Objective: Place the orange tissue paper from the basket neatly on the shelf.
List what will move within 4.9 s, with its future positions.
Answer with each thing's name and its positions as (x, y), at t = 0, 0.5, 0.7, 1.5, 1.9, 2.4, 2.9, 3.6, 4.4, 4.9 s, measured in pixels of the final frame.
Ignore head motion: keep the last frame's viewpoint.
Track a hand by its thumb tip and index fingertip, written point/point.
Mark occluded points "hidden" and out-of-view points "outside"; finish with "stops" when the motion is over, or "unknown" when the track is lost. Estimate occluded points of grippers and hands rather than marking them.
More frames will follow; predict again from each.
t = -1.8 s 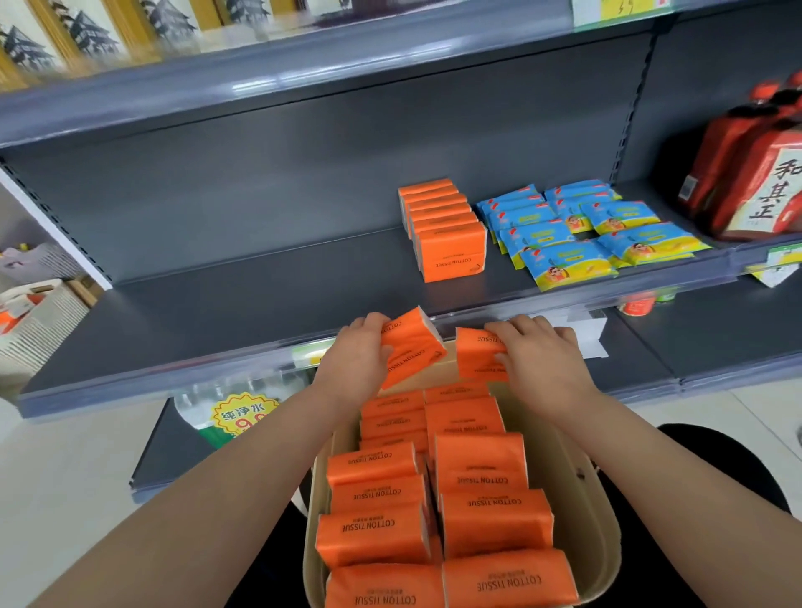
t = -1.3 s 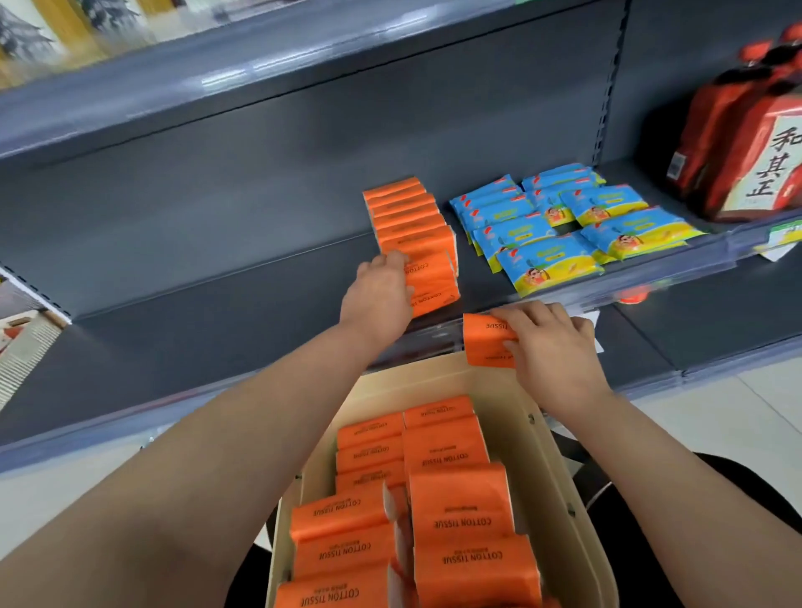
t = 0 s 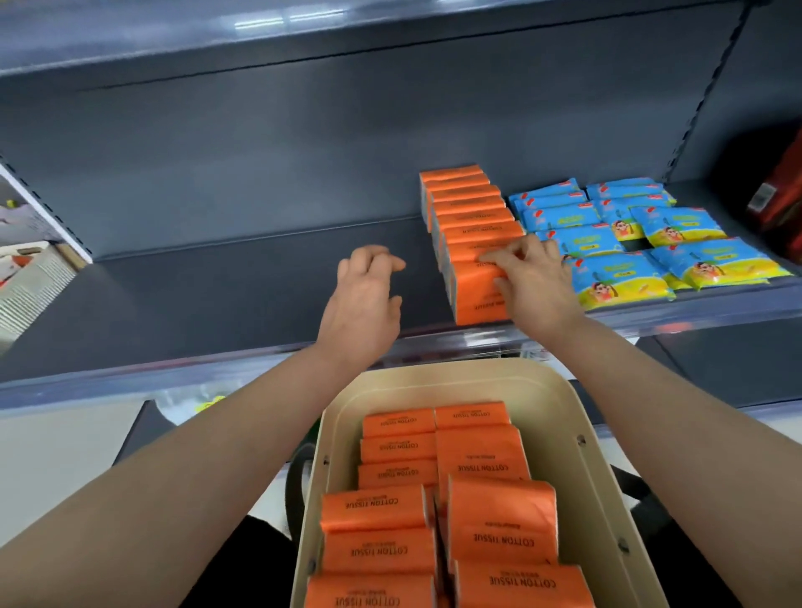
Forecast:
orange tissue pack: (501, 519) (501, 519) (501, 519) (501, 519) (501, 519) (494, 519) (497, 510) (410, 387) (355, 262) (380, 197)
orange tissue pack: (482, 451) (482, 451) (482, 451) (482, 451) (475, 458) (513, 445) (527, 420) (492, 371) (440, 218) (462, 202)
left hand: (391, 293)/(396, 260) (384, 330)/(397, 299) (379, 363)/(393, 340) (394, 431)/(410, 413) (419, 464)/(421, 448) (480, 510)/(465, 462) (480, 534)/(469, 462) (388, 386)/(378, 362) (321, 259)/(326, 236) (348, 205)/(352, 179)
right hand: (501, 277)/(483, 251) (492, 293)/(474, 260) (472, 366)/(456, 349) (470, 453)/(468, 434) (485, 461)/(477, 435) (535, 442)/(528, 405) (564, 436)/(564, 398) (527, 392)/(524, 352) (455, 192)/(446, 166) (475, 181)/(465, 147)

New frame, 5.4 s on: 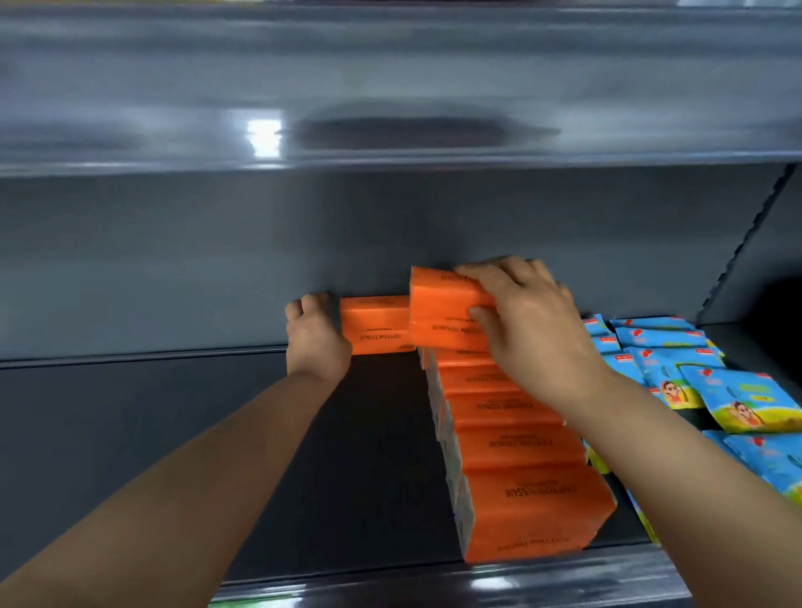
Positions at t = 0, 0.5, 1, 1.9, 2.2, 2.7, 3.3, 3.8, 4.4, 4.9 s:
orange tissue pack: (376, 323) (369, 300) stops
orange tissue pack: (451, 310) (372, 353) (368, 343) (372, 321) stops
orange tissue pack: outside outside outside outside outside outside outside outside (335, 578) (371, 427)
left hand: (325, 336)/(324, 299) (311, 331)/(300, 302) (341, 341)/(325, 312) (347, 379)/(332, 334) outside outside outside outside (293, 557)/(298, 484) (342, 421)/(352, 371)
right hand: (475, 309)/(458, 263) (380, 340)/(358, 311) (424, 339)/(431, 313) (437, 436)/(425, 387) outside outside outside outside outside outside

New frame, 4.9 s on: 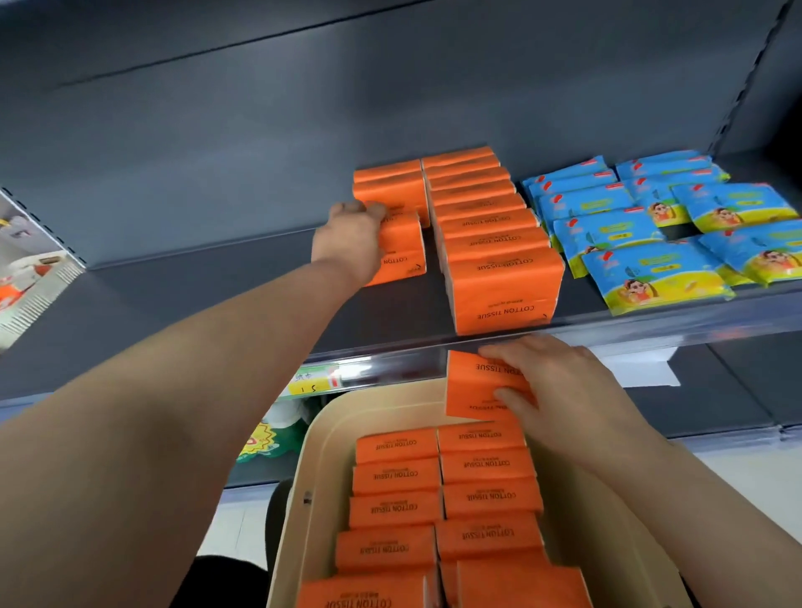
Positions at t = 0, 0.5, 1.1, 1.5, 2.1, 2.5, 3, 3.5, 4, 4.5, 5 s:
orange tissue pack: (395, 247) (408, 215) (390, 195) stops
orange tissue pack: (485, 385) (477, 383) (416, 343) (392, 250) (371, 228) (392, 219) stops
orange tissue pack: (366, 592) (366, 592) (366, 592) (366, 592) (366, 592) (366, 592) (366, 592) (364, 569) (372, 543) (374, 470) (377, 287)
orange tissue pack: (520, 587) (520, 587) (520, 587) (520, 587) (520, 587) (520, 587) (527, 561) (520, 521) (495, 495) (490, 464) (493, 408)
left hand: (374, 247)/(378, 212) (382, 210)/(390, 181) (326, 238)/(334, 202) (292, 244)/(297, 209) (303, 240)/(310, 208) (335, 298)/(345, 260) (398, 495)/(408, 454) (400, 564)/(411, 517) (376, 555)/(386, 513) (351, 455)/(359, 422) (343, 280)/(345, 248)
right hand: (493, 390)/(477, 345) (490, 402)/(475, 356) (429, 341)/(414, 294) (402, 240)/(382, 213) (395, 223)/(371, 190) (427, 355)/(408, 325) (491, 597)/(486, 525) (512, 561)/(498, 486) (493, 530)/(478, 466) (495, 488)/(485, 429) (503, 407)/(479, 353)

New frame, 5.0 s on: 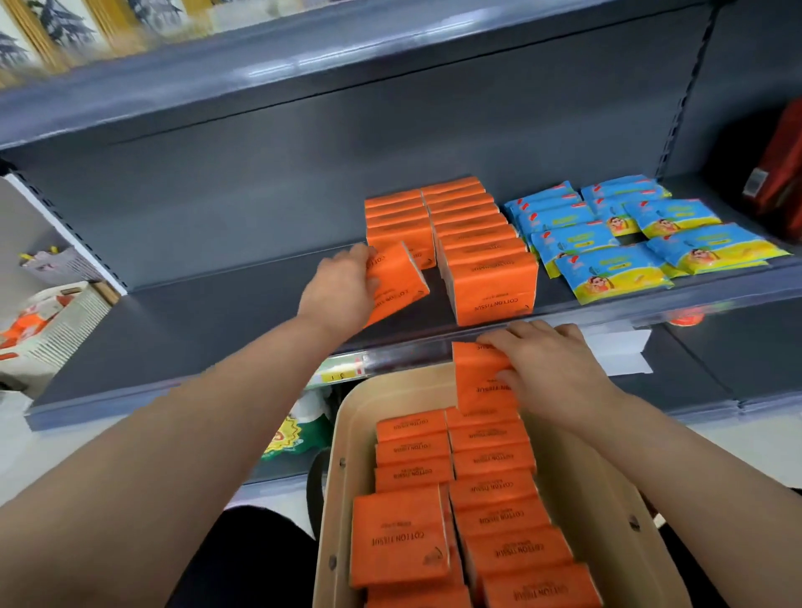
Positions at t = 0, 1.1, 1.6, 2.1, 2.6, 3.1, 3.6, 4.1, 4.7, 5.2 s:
orange tissue pack: (393, 282) (399, 240) stops
orange tissue pack: (486, 376) (477, 346) (411, 319) (400, 276) (384, 273) (405, 258) stops
orange tissue pack: (401, 535) (401, 535) (401, 535) (401, 535) (401, 535) (401, 535) (402, 521) (408, 439) (404, 420) (384, 290)
orange tissue pack: outside outside outside outside outside outside outside outside (450, 492) (468, 376)
left hand: (370, 276)/(369, 252) (378, 280)/(387, 254) (329, 341)/(334, 318) (324, 329)/(325, 303) (327, 318)/(332, 292) (397, 431)/(400, 405) (397, 540)/(390, 485) (402, 455)/(387, 411) (387, 440)/(380, 406) (365, 304)/(359, 270)
right hand: (494, 362)/(474, 325) (480, 334)/(465, 301) (424, 317)/(407, 279) (412, 265)/(397, 242) (406, 265)/(383, 236) (478, 426)/(442, 399) (475, 495)/(453, 469) outside/(415, 580) (467, 507)/(441, 465) (502, 372)/(469, 347)

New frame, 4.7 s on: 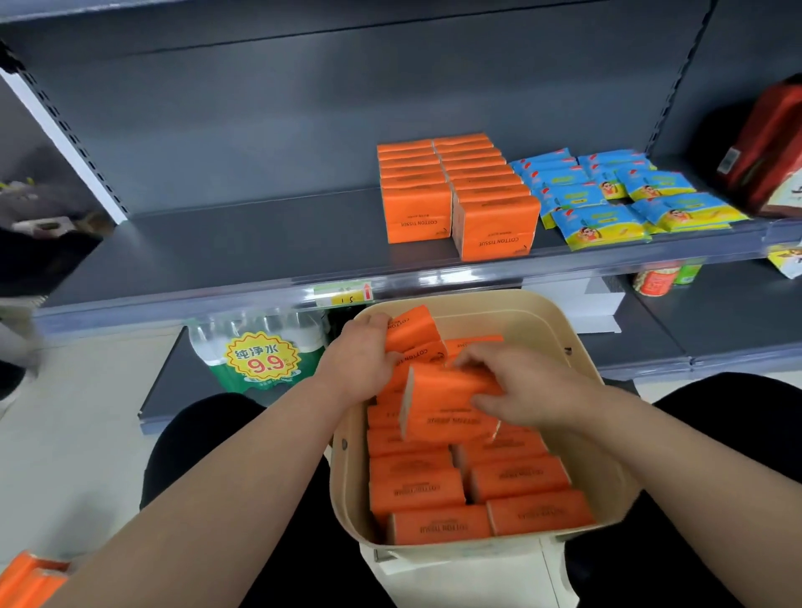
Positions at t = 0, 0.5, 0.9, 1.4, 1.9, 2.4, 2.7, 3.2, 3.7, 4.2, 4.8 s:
orange tissue pack: (411, 338) (404, 212) (425, 215) (421, 193) stops
orange tissue pack: (450, 402) (474, 302) (467, 298) (485, 292) (417, 213) (414, 227) (428, 228) stops
beige plastic basket: (476, 422) (476, 422) (476, 422) (476, 422) (476, 422) (476, 422) (476, 422) (463, 418) (362, 426) (347, 434) (347, 434)
left hand: (399, 347)/(392, 320) (386, 219)/(381, 186) (411, 216)/(412, 184) (394, 233)/(395, 206) (357, 238)/(354, 211) (350, 240)/(348, 214) (351, 276)/(347, 257) (337, 353)/(339, 329) (232, 369)/(227, 356) (266, 322)/(272, 302) (264, 357)/(275, 344)
right hand: (473, 398)/(450, 365) (511, 288)/(482, 265) (504, 279)/(476, 256) (509, 281)/(490, 253) (434, 202)/(419, 172) (437, 221)/(419, 187) (499, 296)/(489, 267) (527, 347)/(534, 338) (430, 343)/(437, 319) (377, 336)/(368, 335) (366, 355)/(353, 356)

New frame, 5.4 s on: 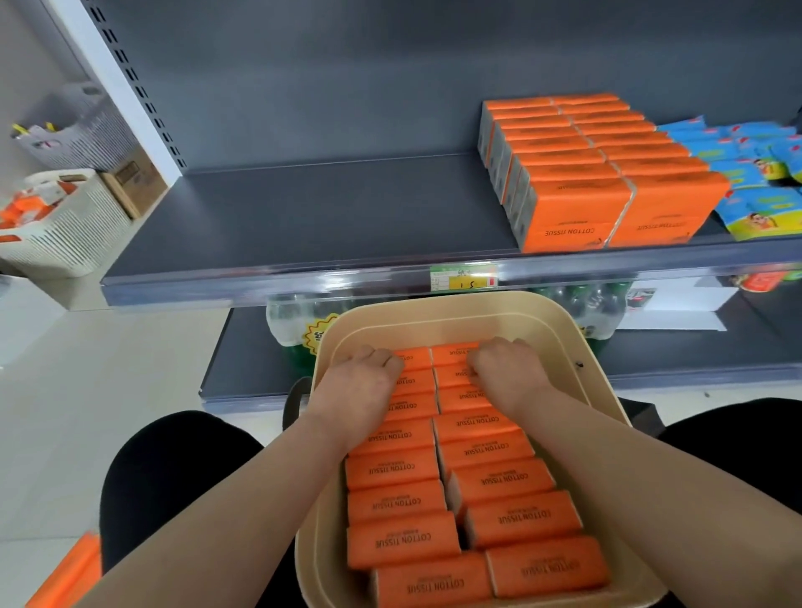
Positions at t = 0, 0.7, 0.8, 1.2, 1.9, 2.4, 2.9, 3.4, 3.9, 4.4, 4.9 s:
orange tissue pack: (411, 382) (411, 382) (411, 382) (411, 385) (425, 376) (418, 298) (429, 186) (446, 136) (468, 131) (449, 119) (429, 105)
orange tissue pack: (456, 375) (468, 377) (466, 381) (468, 380) (479, 376) (512, 320) (547, 148) (536, 131) (540, 130) (450, 143) (442, 156)
left hand: (386, 375)/(402, 357) (372, 378)/(386, 362) (377, 381)/(390, 365) (388, 377)/(394, 375) (410, 359)/(414, 350) (398, 299)/(402, 265) (415, 169)/(423, 146) (429, 116)/(436, 103) (436, 122)/(444, 95) (376, 123)/(392, 89) (379, 136)/(393, 110)
right hand: (481, 364)/(475, 371) (505, 342)/(489, 340) (506, 358)/(491, 357) (492, 371)/(468, 339) (511, 370)/(481, 338) (562, 321)/(531, 273) (610, 121)/(585, 69) (590, 96)/(566, 46) (581, 95)/(562, 52) (469, 114)/(452, 87) (466, 126)/(448, 101)

